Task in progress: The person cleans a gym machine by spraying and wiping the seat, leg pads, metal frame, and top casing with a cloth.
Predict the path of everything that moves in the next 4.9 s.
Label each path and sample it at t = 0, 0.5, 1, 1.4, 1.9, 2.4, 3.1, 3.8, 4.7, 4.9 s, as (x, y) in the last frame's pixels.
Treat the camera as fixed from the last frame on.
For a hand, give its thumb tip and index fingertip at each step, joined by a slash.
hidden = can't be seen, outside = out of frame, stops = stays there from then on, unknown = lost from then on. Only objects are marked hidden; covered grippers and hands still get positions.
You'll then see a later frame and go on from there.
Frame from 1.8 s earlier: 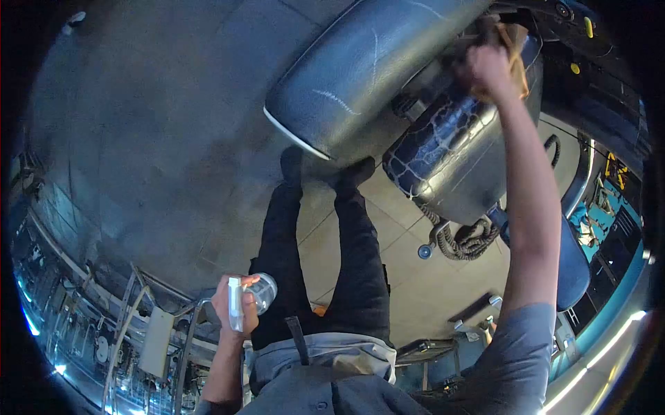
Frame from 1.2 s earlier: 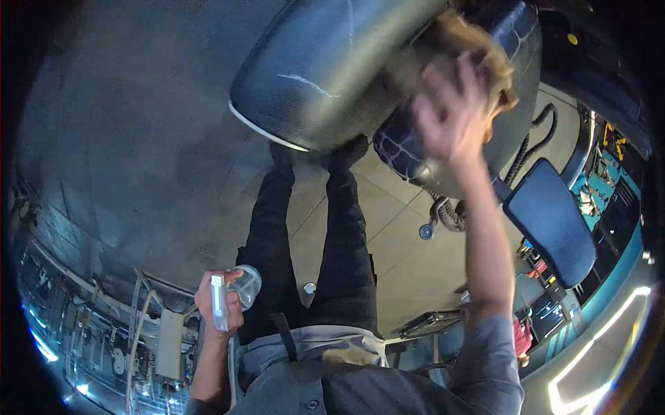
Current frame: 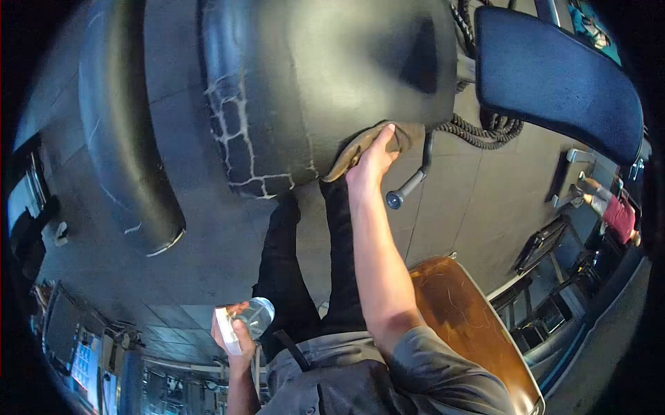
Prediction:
clear spray bottle with white trigger: (247, 321) (268, 307) (309, 277) (289, 290) (245, 328) (124, 307) (38, 197) (108, 312) (106, 304) (104, 297)
brown cleaning cloth: (372, 145) (431, 120) (438, 13) outside (210, 90) (265, 31) (294, 11) (72, 67) (97, 144) (82, 29)
left hand: (235, 319)/(238, 309) (253, 304)/(250, 294) (309, 272)/(305, 267) (287, 286)/(287, 279) (241, 327)/(245, 314) (118, 288)/(122, 285) (35, 152)/(38, 167) (98, 301)/(107, 301) (95, 297)/(106, 297) (94, 292)/(102, 291)
right hand: (391, 125)/(397, 140) (445, 100)/(445, 125) outside/(442, 2) outside (182, 155)/(198, 145) (229, 34)/(256, 6) (258, 24)/outside (68, 104)/(59, 64) (100, 207)/(75, 169) unknown

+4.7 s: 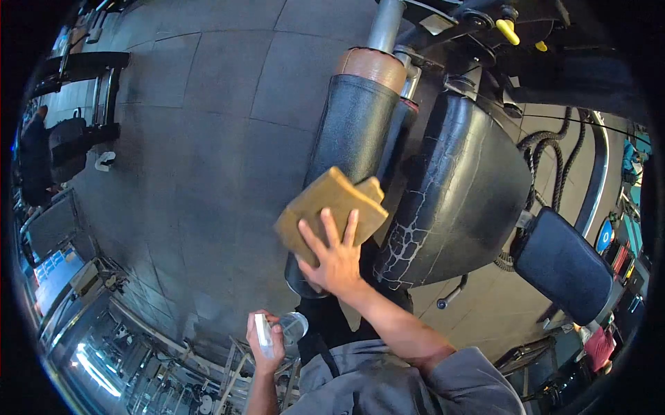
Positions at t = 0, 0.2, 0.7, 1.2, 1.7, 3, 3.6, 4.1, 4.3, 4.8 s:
clear spray bottle with white trigger: (284, 330) (282, 325) (285, 329) (291, 338) (296, 337) (272, 345) (282, 338) (264, 323) (236, 312) (194, 298)
brown cleaning cloth: (330, 215) (373, 105) (368, 85) (312, 266) (374, 127) (320, 168) (365, 185) (344, 267) (358, 252) (363, 60)
left hand: (278, 325)/(273, 321) (276, 320)/(271, 316) (282, 327)/(276, 321) (284, 338)/(278, 332) (289, 336)/(281, 328) (268, 336)/(264, 332) (277, 328)/(273, 325) (258, 314)/(255, 312) (232, 303)/(232, 299) (192, 294)/(193, 290)
right hand: (303, 257)/(302, 223) (336, 118)/(360, 72) (324, 113)/(333, 84) (309, 300)/(290, 289) (332, 138)/(372, 98) (284, 186)/(294, 181) (360, 171)/(381, 146) (331, 249)/(320, 237) (371, 220)/(357, 209) (342, 89)/(357, 66)

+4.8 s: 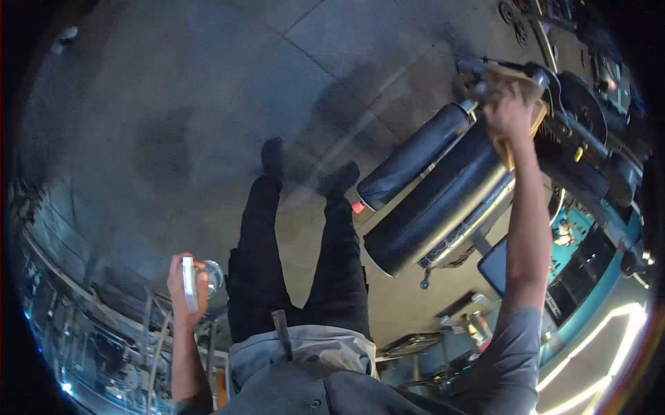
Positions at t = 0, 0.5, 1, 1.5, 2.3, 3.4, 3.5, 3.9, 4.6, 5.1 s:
clear spray bottle with white trigger: (204, 279) (193, 276) (193, 250) (532, 63) outside outside outside outside outside hidden
brown cleaning cloth: (514, 104) (470, 163) (507, 154) (526, 129) (530, 90) (530, 77) (539, 94) (516, 81) (530, 90) (534, 109)
left hand: (204, 273)/(196, 263) (193, 267)/(189, 262) (198, 229)/(189, 224) (539, 77)/(533, 69) outside outside outside outside outside unknown
right hand: (484, 104)/(499, 95) (439, 175)/(454, 149) (498, 135)/(528, 155) (521, 118)/(539, 136) (534, 74)/(527, 88) (519, 79)/(526, 73) (520, 85)/(537, 88) (539, 90)/(521, 87) (528, 76)/(542, 101) (536, 114)/(537, 125)

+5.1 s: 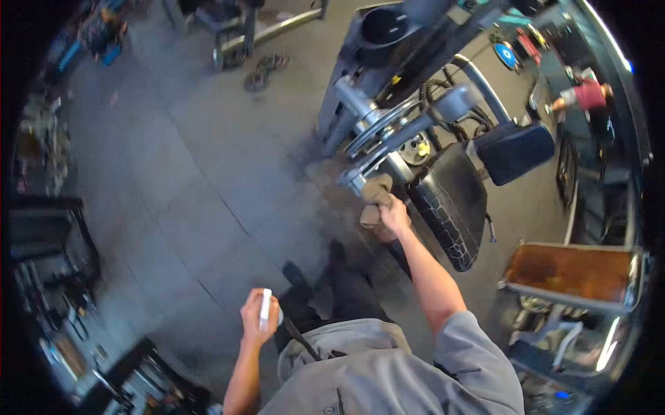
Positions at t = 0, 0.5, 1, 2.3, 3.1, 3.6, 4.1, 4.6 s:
clear spray bottle with white trigger: (270, 313) (397, 219) (450, 125) (316, 116) (330, 136) (322, 137) (315, 143) (311, 132)
brown cleaning cloth: (376, 201) (475, 96) (475, 100) (466, 119) (430, 168) (432, 153) (385, 139) (359, 149)
left hand: (274, 303)/(273, 301) (409, 208)/(405, 206) (467, 111)/(455, 114) (336, 97)/(322, 102) (343, 113)/(328, 117) (335, 112)/(320, 117) (328, 121)/(316, 124) (326, 115)/(311, 116)
right hand: (381, 208)/(388, 192) (492, 96)/(479, 89) (490, 106)/(475, 97) (479, 117)/(466, 105) (422, 175)/(438, 176) (420, 152)/(427, 155) (381, 128)/(375, 131) (370, 138)/(355, 141)

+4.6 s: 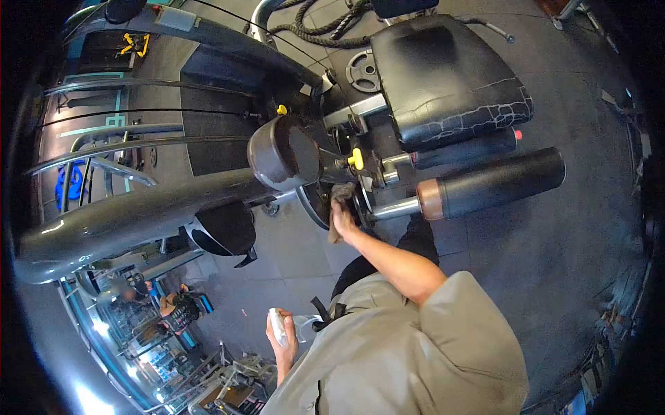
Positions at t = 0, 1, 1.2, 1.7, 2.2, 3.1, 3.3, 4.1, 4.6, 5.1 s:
clear spray bottle with white trigger: (296, 328) (227, 320) (198, 320) (116, 327) (56, 298) (165, 304) (193, 306) (189, 284) (196, 287) (195, 279)
brown cleaning cloth: (341, 207) (306, 247) (274, 256) (250, 280) (260, 270) (210, 284) (155, 221) (145, 225) (139, 227) hidden
left hand: (287, 315)/(287, 316) (221, 309)/(225, 305) (189, 310)/(192, 304) (85, 317)/(93, 306) unknown
right hand: (331, 200)/(334, 200) (305, 245)/(308, 228) (285, 261)/(285, 236) (254, 302)/(258, 259) (270, 297)/(275, 247) (218, 320)/(223, 271) (182, 253)/(163, 228) unknown

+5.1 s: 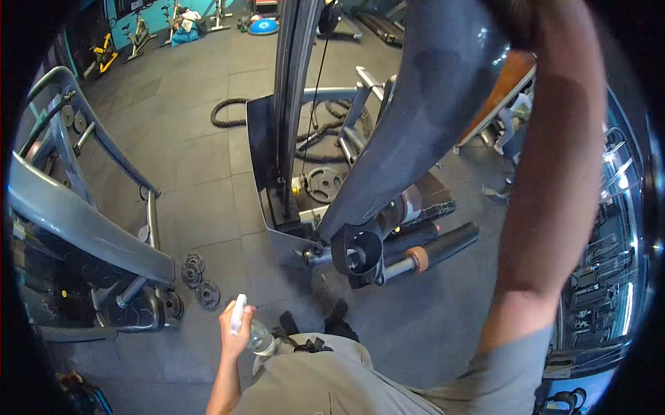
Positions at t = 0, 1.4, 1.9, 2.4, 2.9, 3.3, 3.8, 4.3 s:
clear spray bottle with white trigger: (253, 332) (327, 260) (297, 316) (263, 343) (260, 343) (266, 337) (273, 336) (306, 335)
brown cleaning cloth: (517, 21) (440, 124) (377, 215) (381, 212) (397, 193) (457, 82) (437, 107) (419, 145)
left hand: (248, 309)/(252, 312) (357, 242)/(341, 246) (310, 298)/(305, 298) (265, 325)/(262, 329) (259, 322)/(259, 325) (266, 316)/(263, 319) (273, 314)/(270, 316) (297, 313)/(295, 316)

